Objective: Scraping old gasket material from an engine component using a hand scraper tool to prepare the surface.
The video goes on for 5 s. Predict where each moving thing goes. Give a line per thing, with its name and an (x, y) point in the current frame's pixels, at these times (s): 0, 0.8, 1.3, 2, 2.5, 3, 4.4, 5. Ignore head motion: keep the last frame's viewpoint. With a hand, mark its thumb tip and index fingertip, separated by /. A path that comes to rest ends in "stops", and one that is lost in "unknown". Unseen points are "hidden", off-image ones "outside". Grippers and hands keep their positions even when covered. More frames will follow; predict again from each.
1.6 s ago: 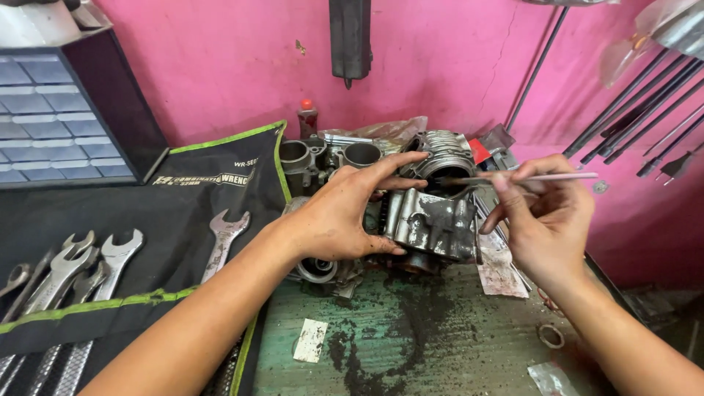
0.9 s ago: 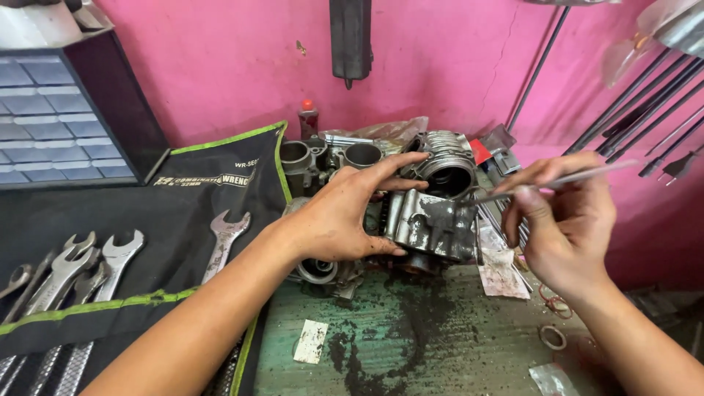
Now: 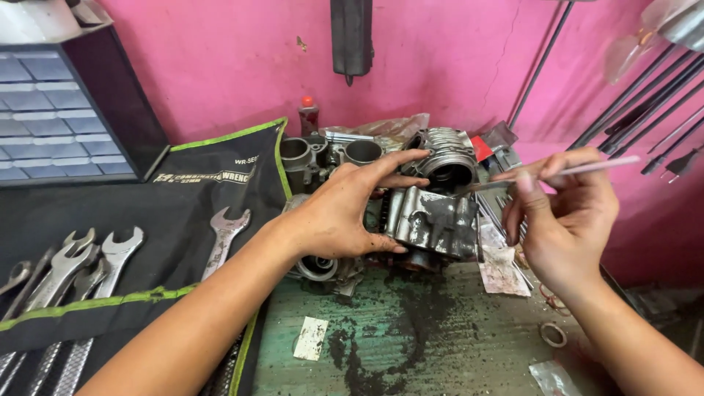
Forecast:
thin white-handled brush: (547, 176) (507, 193) (506, 188) (521, 182) (533, 173) (536, 178) (536, 178) (524, 184)
right hand: (523, 172)/(549, 179) (489, 195)/(510, 196) (495, 192)/(511, 192) (501, 185)/(513, 182) (512, 178)/(528, 175) (519, 179)/(538, 177) (514, 183)/(539, 176) (508, 186)/(529, 184)

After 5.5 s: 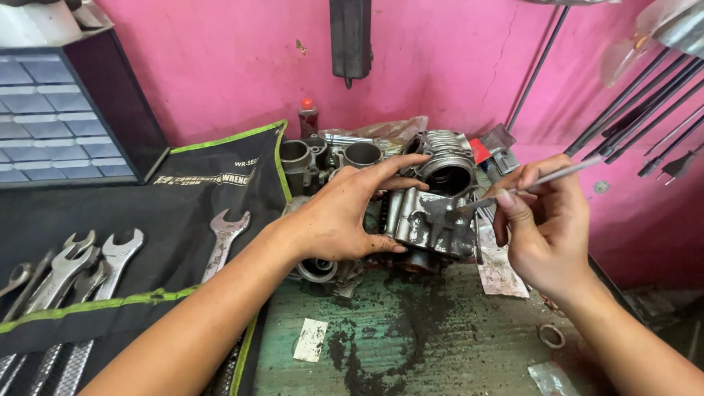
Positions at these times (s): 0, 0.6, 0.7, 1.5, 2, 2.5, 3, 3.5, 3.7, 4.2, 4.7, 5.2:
thin white-handled brush: (520, 189) (540, 192) (532, 198) (518, 189) (512, 191) (506, 194) (505, 194) (509, 198) (524, 192) (504, 198) (509, 193) (504, 195)
right hand: (505, 189)/(528, 187) (517, 190)/(535, 198) (510, 203)/(532, 207) (487, 203)/(508, 195) (480, 199)/(498, 197) (485, 201)/(510, 197) (482, 201)/(504, 199) (484, 206)/(505, 206) (491, 194)/(514, 198) (485, 205)/(496, 205) (480, 197)/(494, 202) (479, 202)/(492, 205)

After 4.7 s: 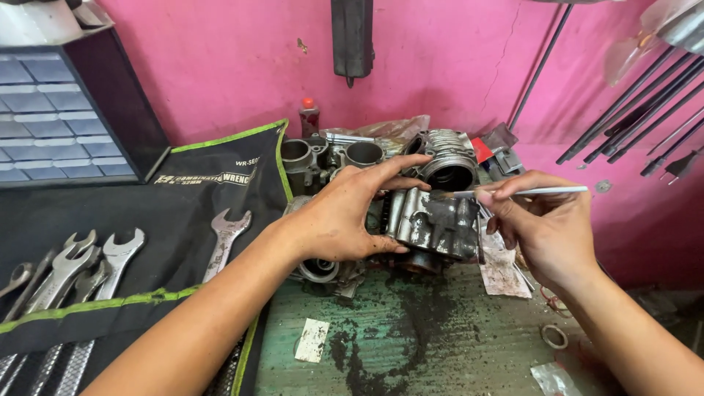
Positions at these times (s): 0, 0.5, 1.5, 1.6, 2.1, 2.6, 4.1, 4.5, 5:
thin white-handled brush: (513, 192) (507, 195) (520, 192) (509, 196) (513, 192) (535, 191) (510, 194) stops
left hand: (405, 257)/(430, 156) (405, 257)/(428, 152) (409, 259)/(430, 152) (406, 258)/(431, 155) (408, 258)/(433, 183) (407, 257)/(422, 205) (408, 257)/(420, 208) stops
right hand: (483, 197)/(497, 202) (482, 202)/(495, 205) (493, 197)/(503, 199) (486, 203)/(498, 206) (488, 194)/(502, 202) (503, 194)/(519, 203) (484, 197)/(501, 200) (484, 200)/(502, 200) (481, 198)/(507, 196)

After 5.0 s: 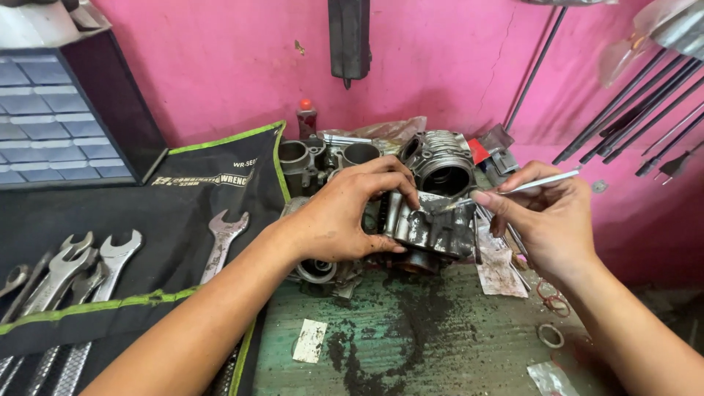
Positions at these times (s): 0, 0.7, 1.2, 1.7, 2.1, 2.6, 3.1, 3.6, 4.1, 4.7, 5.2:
thin white-handled brush: (505, 192) (523, 181) (501, 198) (504, 194) (512, 197) (521, 193) (515, 201) (496, 201) (494, 199) (500, 192) (496, 195)
left hand: (405, 256)/(415, 209) (405, 257)/(416, 209) (406, 257)/(417, 211) (406, 258)/(417, 210) (406, 258)/(416, 210) (406, 259)/(416, 209) (405, 259)/(415, 210) (407, 256)/(412, 195) (403, 256)/(416, 184) (403, 256)/(420, 174) (403, 256)/(420, 174)
right hand: (478, 198)/(503, 197) (498, 179)/(521, 184) (485, 204)/(509, 202) (482, 199)/(506, 196) (478, 203)/(506, 203) (483, 189)/(510, 194) (479, 195)/(507, 205) (471, 205)/(496, 208) (466, 199)/(491, 204) (480, 190)/(500, 197) (476, 195)/(496, 199)

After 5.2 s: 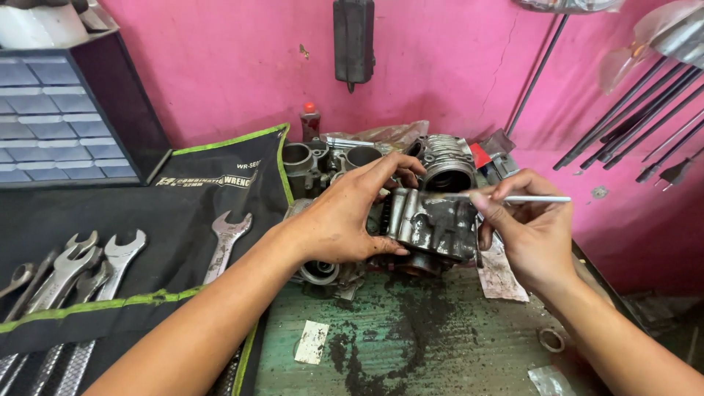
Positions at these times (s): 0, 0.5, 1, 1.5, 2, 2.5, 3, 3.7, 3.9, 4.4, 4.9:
thin white-handled brush: (496, 198) (490, 201) (496, 197) (498, 193) (511, 192) (510, 194) (510, 193) (501, 200) (507, 203) (504, 201) (513, 195)
right hand: (476, 198)/(496, 202) (472, 204)/(488, 207) (475, 198)/(495, 200) (479, 192)/(496, 197) (492, 189)/(513, 197) (493, 193)/(512, 198) (493, 194)/(511, 197) (481, 200)/(498, 205) (491, 205)/(510, 209) (491, 203)/(507, 206) (492, 195)/(510, 203)

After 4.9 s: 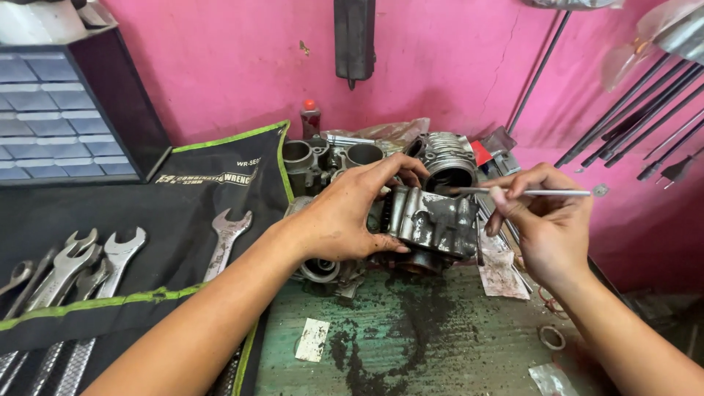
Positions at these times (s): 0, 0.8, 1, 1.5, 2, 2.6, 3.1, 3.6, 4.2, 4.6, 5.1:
thin white-handled brush: (515, 192) (511, 196) (514, 196) (501, 198) (513, 191) (495, 204) (505, 191) (502, 201) (524, 191) (530, 190) (515, 199)
right hand: (494, 192)/(512, 201) (495, 196)/(515, 202) (494, 197)/(511, 204) (482, 201)/(498, 206) (495, 190)/(513, 202) (479, 212)/(489, 217) (490, 197)/(494, 200) (485, 207)/(492, 203) (502, 189)/(514, 200) (511, 187)/(529, 204) (499, 200)/(518, 204)

